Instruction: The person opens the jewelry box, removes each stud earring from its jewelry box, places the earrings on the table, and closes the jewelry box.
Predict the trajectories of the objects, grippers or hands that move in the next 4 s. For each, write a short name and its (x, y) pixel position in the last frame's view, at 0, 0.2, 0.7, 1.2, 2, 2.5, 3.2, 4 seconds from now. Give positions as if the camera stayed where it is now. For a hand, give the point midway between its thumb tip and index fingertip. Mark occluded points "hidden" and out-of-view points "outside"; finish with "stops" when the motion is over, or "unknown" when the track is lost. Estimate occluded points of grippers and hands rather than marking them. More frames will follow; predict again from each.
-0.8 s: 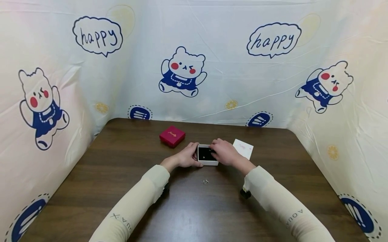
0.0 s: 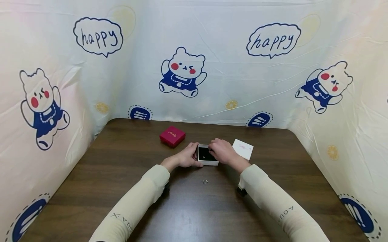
silver stud earring: (210, 150) (210, 150) (210, 150) (211, 149) (209, 154) (208, 156) (206, 168) (208, 178)
right hand: (204, 153) (204, 152) (205, 151) (205, 150) (204, 156) (204, 157) (202, 171) (203, 171)

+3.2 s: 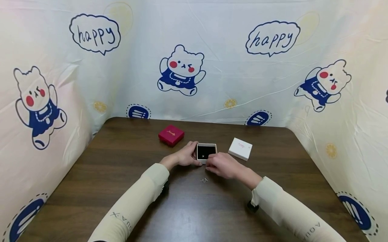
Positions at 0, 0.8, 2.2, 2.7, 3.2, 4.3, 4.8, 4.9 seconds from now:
silver stud earring: (206, 167) (207, 177) stops
right hand: (202, 170) (202, 170) (197, 157) (197, 157) (197, 158) (203, 157) stops

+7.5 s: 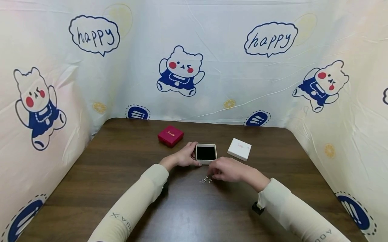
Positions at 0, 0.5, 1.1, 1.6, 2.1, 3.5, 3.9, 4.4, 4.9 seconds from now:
white jewelry box lid: (239, 149) (239, 149) (239, 149) (239, 149) (237, 148) (221, 148) (216, 149) (207, 149) (206, 151)
right hand: (206, 176) (211, 164) (224, 152) (230, 149) (229, 147) (213, 148) (208, 149) (199, 150) (197, 152)

